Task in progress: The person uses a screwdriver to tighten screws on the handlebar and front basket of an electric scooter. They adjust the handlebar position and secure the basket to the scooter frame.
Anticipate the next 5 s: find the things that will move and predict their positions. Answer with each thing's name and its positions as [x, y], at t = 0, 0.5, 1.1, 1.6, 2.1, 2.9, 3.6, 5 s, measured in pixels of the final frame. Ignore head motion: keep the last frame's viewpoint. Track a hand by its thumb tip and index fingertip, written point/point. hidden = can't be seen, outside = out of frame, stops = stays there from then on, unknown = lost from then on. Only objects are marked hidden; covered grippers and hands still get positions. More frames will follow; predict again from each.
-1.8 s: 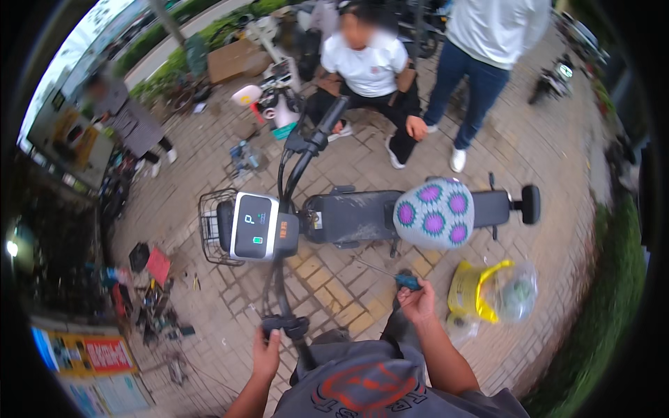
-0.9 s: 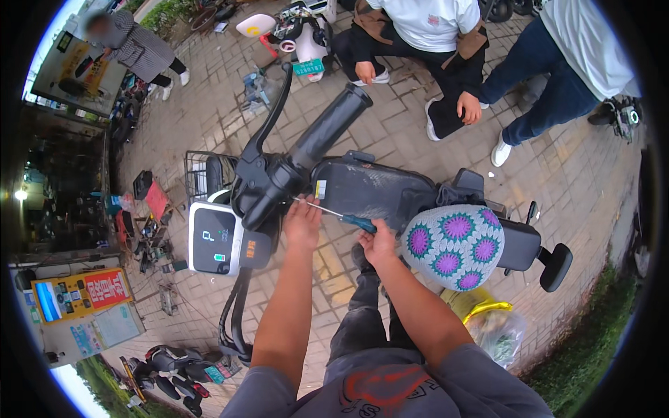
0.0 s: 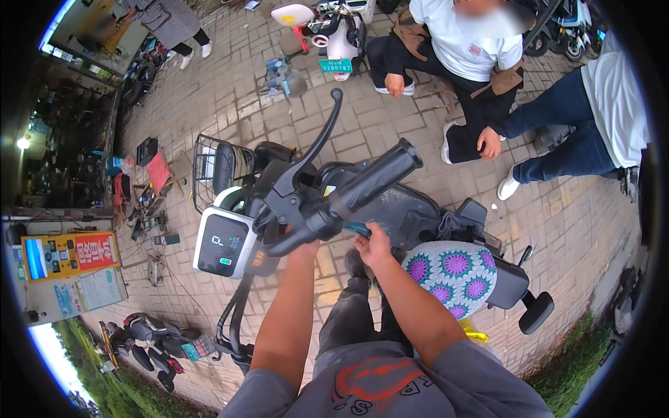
teal-handled screwdriver: [353, 227] [342, 226] [329, 226] [327, 226] [333, 226] [349, 226] hidden hidden
electric scooter handlebar with display: [257, 258] [257, 258] [257, 258] [257, 258] [257, 258] [286, 275] [273, 263] [267, 255]
left hand: [299, 210]/[296, 206] [309, 215]/[311, 208] [316, 207]/[327, 209] [314, 208]/[326, 210] [319, 206]/[328, 210] [221, 202]/[223, 201] [209, 194]/[218, 189] [242, 207]/[232, 209]
right hand: [367, 223]/[367, 227] [359, 218]/[355, 224] [369, 220]/[362, 221] [365, 223]/[354, 222] [378, 214]/[363, 213] [374, 224]/[373, 223] [369, 224]/[363, 230] [340, 229]/[352, 223]

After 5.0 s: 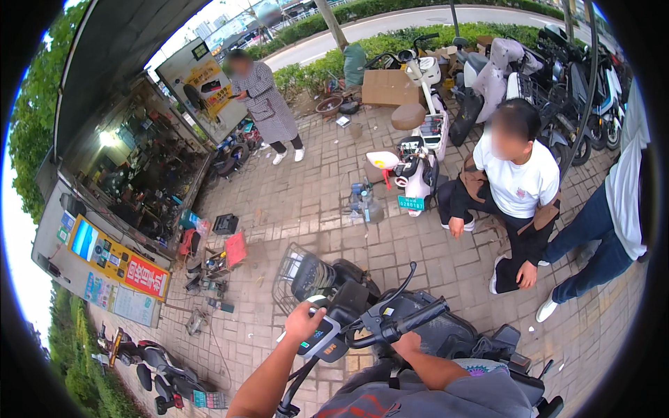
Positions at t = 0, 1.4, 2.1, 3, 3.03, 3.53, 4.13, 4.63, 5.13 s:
teal-handled screwdriver: hidden [418, 323] [433, 325] [405, 315] [408, 315] [417, 310] [422, 318] [401, 390] hidden
electric scooter handlebar with display: [329, 348] [343, 339] [333, 347] stops
left hand: [324, 311]/[314, 310] [288, 406]/[284, 399] [258, 369]/[254, 364] [269, 388]/[250, 373] [270, 388]/[251, 372] [268, 390]/[253, 375] [276, 390]/[263, 378] outside outside/[322, 417]
right hand: [389, 342]/[400, 339] [413, 326]/[416, 312] [425, 337]/[443, 330] [406, 334]/[425, 326] [409, 334]/[428, 327] [417, 331]/[434, 326] [419, 336]/[437, 329] [394, 386]/[403, 379] outside

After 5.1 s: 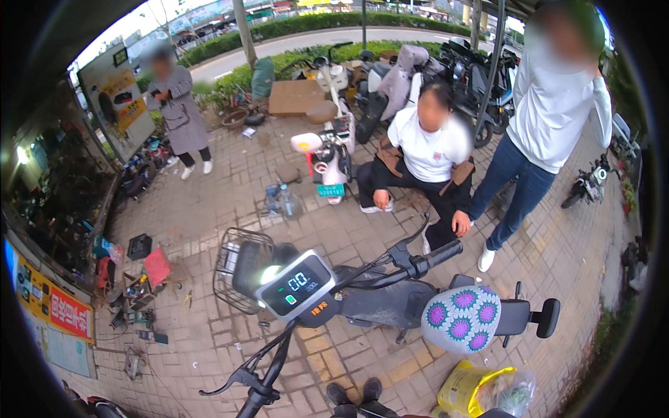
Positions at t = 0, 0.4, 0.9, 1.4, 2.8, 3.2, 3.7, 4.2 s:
teal-handled screwdriver: hidden hidden hidden [409, 385] [421, 290] [412, 282] [411, 282] [403, 290]
electric scooter handlebar with display: [318, 308] [318, 308] [318, 308] [318, 308] [311, 277] [317, 273] [314, 274] [303, 284]
left hand: outside outside outside [321, 392]/[313, 385] [318, 308]/[285, 305] [295, 307]/[284, 298] [296, 292]/[288, 288] [296, 294]/[289, 285]
right hand: outside/[406, 411] outside outside [402, 393]/[404, 382] [432, 288]/[437, 286] [424, 289]/[432, 287] [422, 291]/[431, 287] [419, 297]/[427, 292]

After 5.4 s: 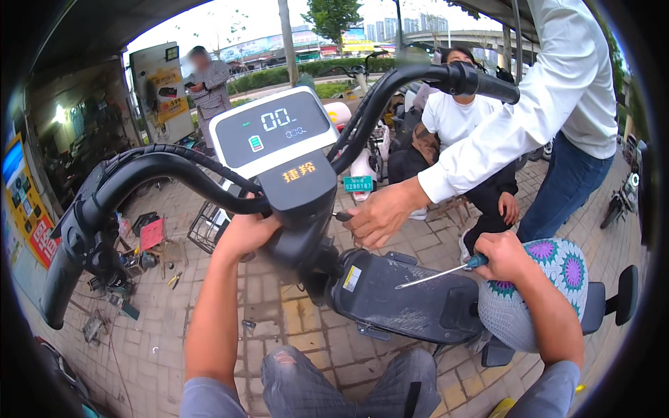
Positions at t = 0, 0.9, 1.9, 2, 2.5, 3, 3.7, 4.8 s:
teal-handled screwdriver: [447, 272] [449, 273] [427, 293] [474, 229] [433, 271] [444, 241] [444, 237] [450, 249]
electric scooter handlebar with display: [298, 173] [294, 173] [283, 172] [286, 171] [285, 175] [277, 172] [282, 172] [296, 164]
left hand: [289, 214]/[282, 191] [298, 225]/[296, 209] [275, 208]/[271, 196] [279, 208]/[277, 197] [262, 212]/[264, 202] [264, 205]/[265, 203] [276, 205]/[269, 192] [280, 196]/[279, 191]
right hand: [478, 270]/[483, 255] [479, 268]/[487, 254] [468, 266]/[472, 255] [475, 241]/[480, 231] [468, 269]/[473, 256] [473, 252]/[481, 241] [472, 251]/[482, 241] [475, 258]/[484, 247]

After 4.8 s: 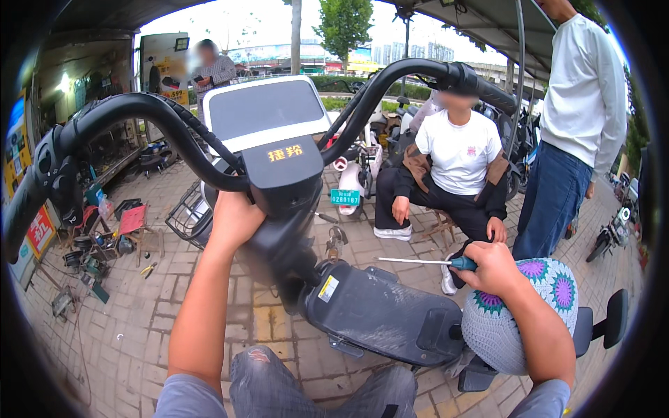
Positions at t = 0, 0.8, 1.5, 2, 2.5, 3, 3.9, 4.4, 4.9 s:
teal-handled screwdriver: [434, 262] [424, 288] [444, 246] [461, 222] [452, 225] [451, 228] [452, 231] [463, 224] [450, 225]
left hand: [263, 186]/[263, 181] [262, 184]/[265, 181] [265, 195]/[260, 181] [246, 193]/[256, 186] [248, 191]/[251, 183] [262, 195]/[255, 183] [256, 192]/[247, 182] [244, 195]/[242, 181] [260, 193]/[252, 181]
right hand: [460, 273]/[470, 262] [460, 286]/[468, 273] [464, 259]/[479, 254] [471, 241]/[486, 246] [466, 243]/[481, 247] [465, 247]/[484, 250] [466, 250]/[481, 250] [473, 241]/[487, 245] [466, 250]/[480, 246]

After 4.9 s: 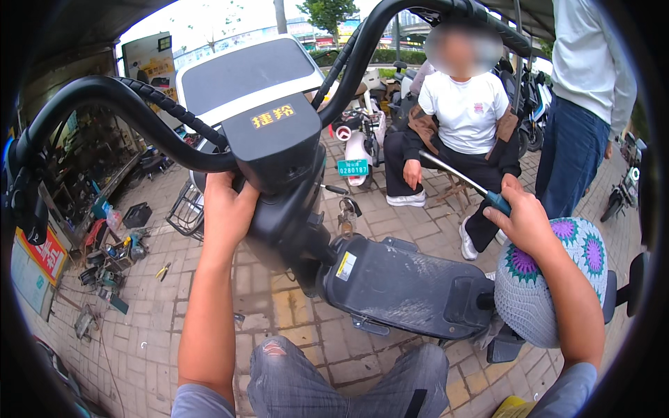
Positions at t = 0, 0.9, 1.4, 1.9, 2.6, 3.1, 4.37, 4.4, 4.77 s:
teal-handled screwdriver: [473, 185] [456, 173] [454, 190] [449, 193] [448, 204] [453, 208] stops
electric scooter handlebar with display: [273, 118] [272, 121] [269, 117] [271, 125] [265, 125] [267, 126] [258, 118] stops
left hand: [256, 172]/[246, 160] [235, 176]/[240, 158] [250, 170]/[247, 164] [260, 177]/[262, 172] [255, 173]/[255, 167] [249, 183]/[247, 165] [287, 286]/[257, 259] [285, 283]/[252, 258] [286, 240]/[225, 199]
right hand: [493, 213]/[508, 207] [488, 207]/[487, 178] [489, 217]/[484, 187] [483, 222]/[478, 195] [480, 232]/[476, 207] [482, 234]/[479, 208] [489, 226]/[483, 206] stops

